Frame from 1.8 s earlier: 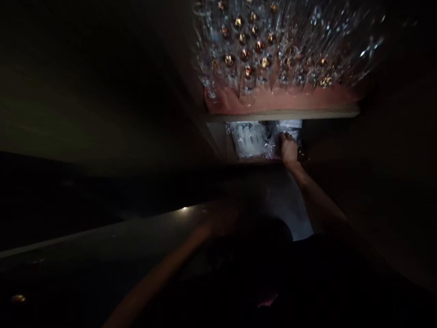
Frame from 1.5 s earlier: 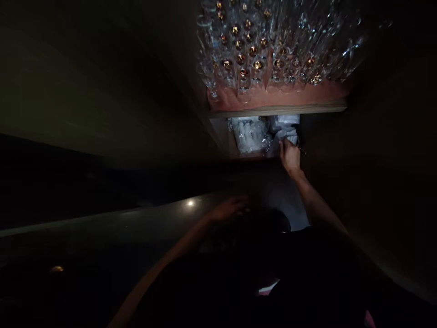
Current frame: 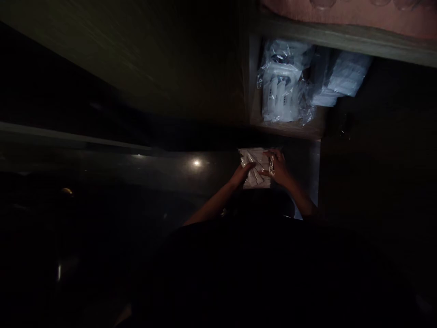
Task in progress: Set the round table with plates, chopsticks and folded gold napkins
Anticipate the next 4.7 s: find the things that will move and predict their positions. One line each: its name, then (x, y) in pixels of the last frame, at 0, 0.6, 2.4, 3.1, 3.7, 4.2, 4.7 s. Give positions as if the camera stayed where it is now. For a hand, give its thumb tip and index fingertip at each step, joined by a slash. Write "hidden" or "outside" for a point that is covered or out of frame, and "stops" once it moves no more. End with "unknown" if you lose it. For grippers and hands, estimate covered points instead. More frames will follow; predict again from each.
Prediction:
bunch of small white paper packets: hidden hidden (267, 167) (268, 167) (270, 163) (274, 165) (232, 162)
left hand: (256, 163)/(256, 162) (250, 173)/(245, 163) unknown
right hand: (258, 170)/(261, 155) (258, 167)/(256, 160) (266, 165)/(268, 155) (275, 161)/(273, 160) (270, 168)/(271, 168) (270, 171)/(264, 174) (264, 172)/(261, 167)

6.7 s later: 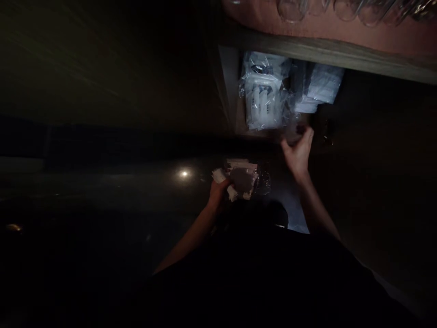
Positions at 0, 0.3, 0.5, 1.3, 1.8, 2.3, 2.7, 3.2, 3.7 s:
bunch of small white paper packets: (219, 176) (221, 177) (222, 176) (230, 176) (199, 185) (169, 193) (165, 184) (227, 175) (211, 168)
clear bag of wrapped wet towels: (265, 105) (266, 106) (267, 112) (267, 123) (216, 148) (174, 169) stops
clear bag of stacked white wipe packets: hidden hidden hidden hidden hidden (292, 66) (276, 73) (276, 123) hidden
left hand: (234, 177)/(229, 172) (236, 180)/(231, 174) (237, 179)/(233, 173) (245, 182)/(233, 161) unknown
right hand: (276, 137)/(287, 127) (300, 112)/(296, 120) (309, 112)/(303, 121) (275, 128)/(271, 134) (257, 143)/(251, 140) (284, 69)/(281, 79) (295, 107)/(295, 111) (302, 153)/(300, 156) unknown

